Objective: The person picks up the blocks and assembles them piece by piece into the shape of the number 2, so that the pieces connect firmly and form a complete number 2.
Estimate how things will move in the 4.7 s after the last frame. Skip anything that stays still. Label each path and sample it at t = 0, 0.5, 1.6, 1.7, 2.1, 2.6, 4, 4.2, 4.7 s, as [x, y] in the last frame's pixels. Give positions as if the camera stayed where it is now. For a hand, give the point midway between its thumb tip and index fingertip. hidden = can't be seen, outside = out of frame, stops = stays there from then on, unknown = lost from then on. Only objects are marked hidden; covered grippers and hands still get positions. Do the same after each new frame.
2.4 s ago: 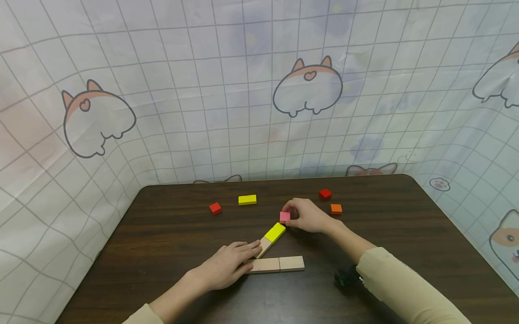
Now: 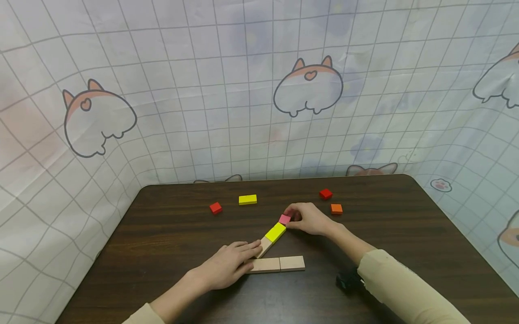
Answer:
orange square block: [337, 209] [337, 209] [337, 209] [337, 209] [337, 209] [336, 209] [316, 205] [311, 205] [298, 207]
right hand: [284, 219] [298, 214] [336, 205] [336, 205] [334, 206] [333, 207] [314, 204] [309, 204] [297, 205]

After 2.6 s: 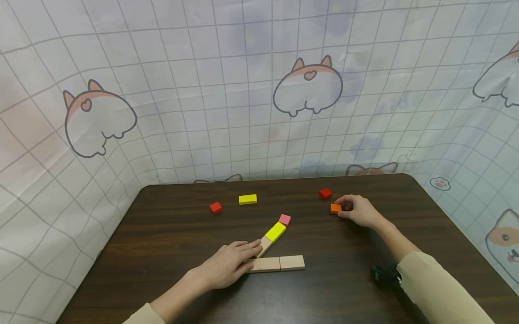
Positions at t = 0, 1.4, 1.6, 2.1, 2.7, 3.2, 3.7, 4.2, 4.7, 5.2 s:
orange square block: [336, 208] [316, 205] [311, 204] [298, 206] [290, 207] [286, 208] stops
right hand: [333, 206] [314, 203] [309, 203] [297, 205] [289, 207] [286, 206] [286, 209] [286, 208] [288, 208] [301, 202]

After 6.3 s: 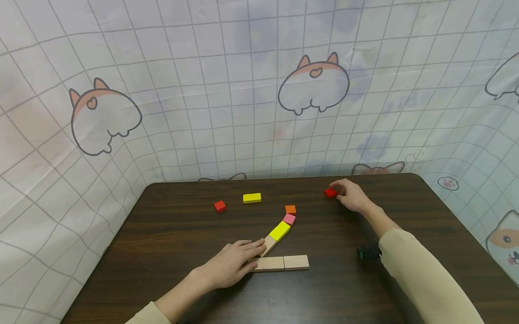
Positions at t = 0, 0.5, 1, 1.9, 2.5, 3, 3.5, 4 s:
red square block: [330, 193] [330, 193] [329, 195] [311, 191] [296, 194] [287, 197] [285, 199] [284, 201]
right hand: [330, 190] [328, 191] [326, 193] [308, 190] [293, 194] [285, 195] stops

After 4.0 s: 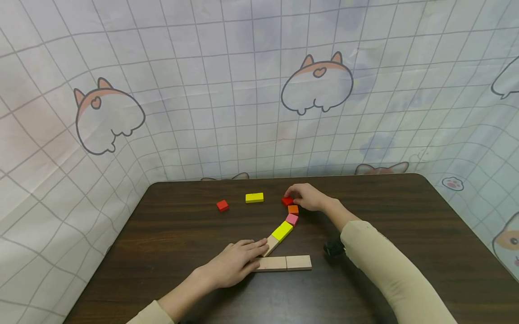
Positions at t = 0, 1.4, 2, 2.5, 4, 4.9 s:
right hand: [288, 197] [288, 201] [290, 209] [289, 212] unknown

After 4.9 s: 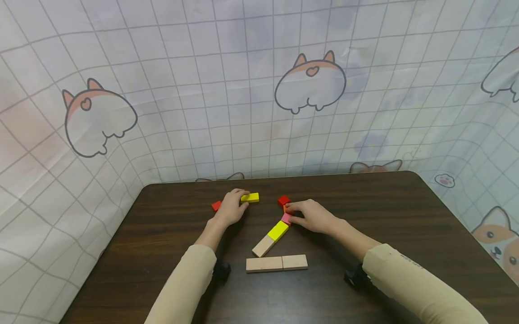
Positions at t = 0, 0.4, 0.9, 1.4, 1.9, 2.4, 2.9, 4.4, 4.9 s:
yellow rectangular block: [250, 197] [249, 198] [250, 197] [249, 196] [254, 192] [262, 191] [266, 198] stops
left hand: [249, 197] [248, 197] [248, 197] [247, 195] [252, 191] [260, 191] [263, 196] stops

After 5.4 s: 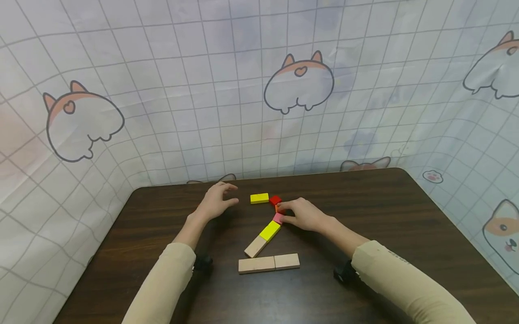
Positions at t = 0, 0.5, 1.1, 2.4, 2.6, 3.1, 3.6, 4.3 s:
red square block: [209, 207] [209, 207] [209, 208] [209, 207] [209, 205] [218, 199] [231, 198] [243, 199]
left hand: [239, 193] [216, 199] [210, 203] [210, 206] [211, 204] [219, 199] [232, 198] [243, 200]

